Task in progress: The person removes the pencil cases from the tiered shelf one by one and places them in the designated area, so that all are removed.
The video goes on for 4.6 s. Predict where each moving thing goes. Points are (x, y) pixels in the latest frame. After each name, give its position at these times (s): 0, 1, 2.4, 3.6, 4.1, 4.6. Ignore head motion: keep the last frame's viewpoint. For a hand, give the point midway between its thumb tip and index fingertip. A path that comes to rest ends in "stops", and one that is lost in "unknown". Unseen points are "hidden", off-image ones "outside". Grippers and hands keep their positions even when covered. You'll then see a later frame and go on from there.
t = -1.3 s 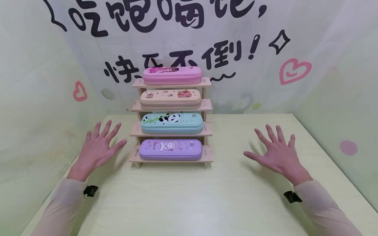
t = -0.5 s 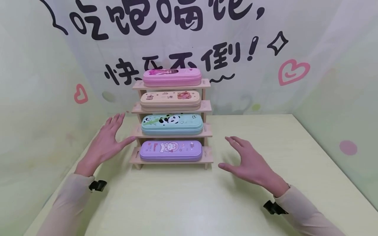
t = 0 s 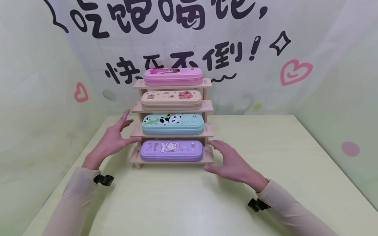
purple pencil case with bunny print: (172, 151) (171, 150) (172, 151) (177, 153) (184, 155) (193, 156)
right hand: (206, 155) (196, 154) (194, 152) (198, 155) (205, 157) (215, 157)

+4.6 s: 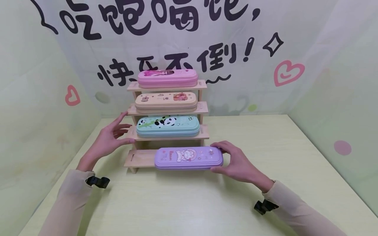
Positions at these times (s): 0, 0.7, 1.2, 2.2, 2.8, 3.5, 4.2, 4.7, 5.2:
purple pencil case with bunny print: (188, 158) (208, 158) (224, 158) (244, 141) (246, 134) (245, 131) (242, 130) stops
right hand: (211, 159) (231, 158) (248, 158) (266, 143) (266, 135) (264, 130) (260, 130) stops

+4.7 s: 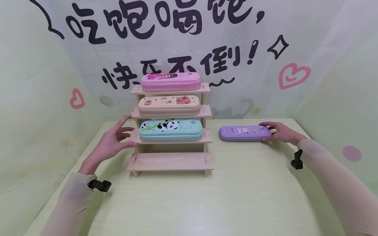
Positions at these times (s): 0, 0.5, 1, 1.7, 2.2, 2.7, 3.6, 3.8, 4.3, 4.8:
right hand: (263, 133) (263, 132) (264, 132) (267, 131) (264, 136) (252, 143) (215, 137) (210, 136) (201, 132) (198, 130)

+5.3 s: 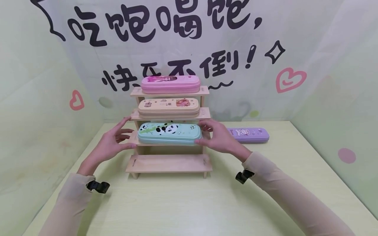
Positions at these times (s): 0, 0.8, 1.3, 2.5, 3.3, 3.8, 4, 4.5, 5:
mint green pencil case with panda print: (170, 134) (172, 134) (172, 135) (174, 137) (184, 142) (195, 143) (199, 142) (215, 140) (232, 142)
right hand: (196, 134) (194, 134) (193, 134) (195, 135) (206, 141) (218, 142) (223, 142) (238, 141) (256, 142)

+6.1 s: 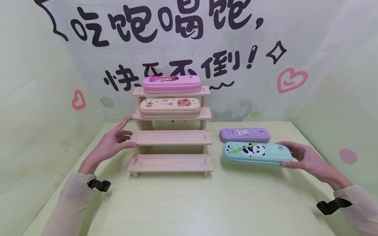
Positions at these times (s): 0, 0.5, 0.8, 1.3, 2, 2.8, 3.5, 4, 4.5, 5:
right hand: (281, 155) (281, 155) (276, 153) (274, 151) (273, 150) (273, 149) (276, 148) (275, 139) (256, 132) (233, 124)

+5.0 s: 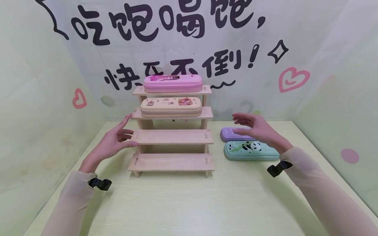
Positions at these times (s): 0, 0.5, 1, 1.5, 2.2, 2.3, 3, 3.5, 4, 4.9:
right hand: (234, 124) (216, 113) (205, 108) (198, 106) (195, 108) (193, 107) (191, 107) (191, 108) (191, 108) (197, 109)

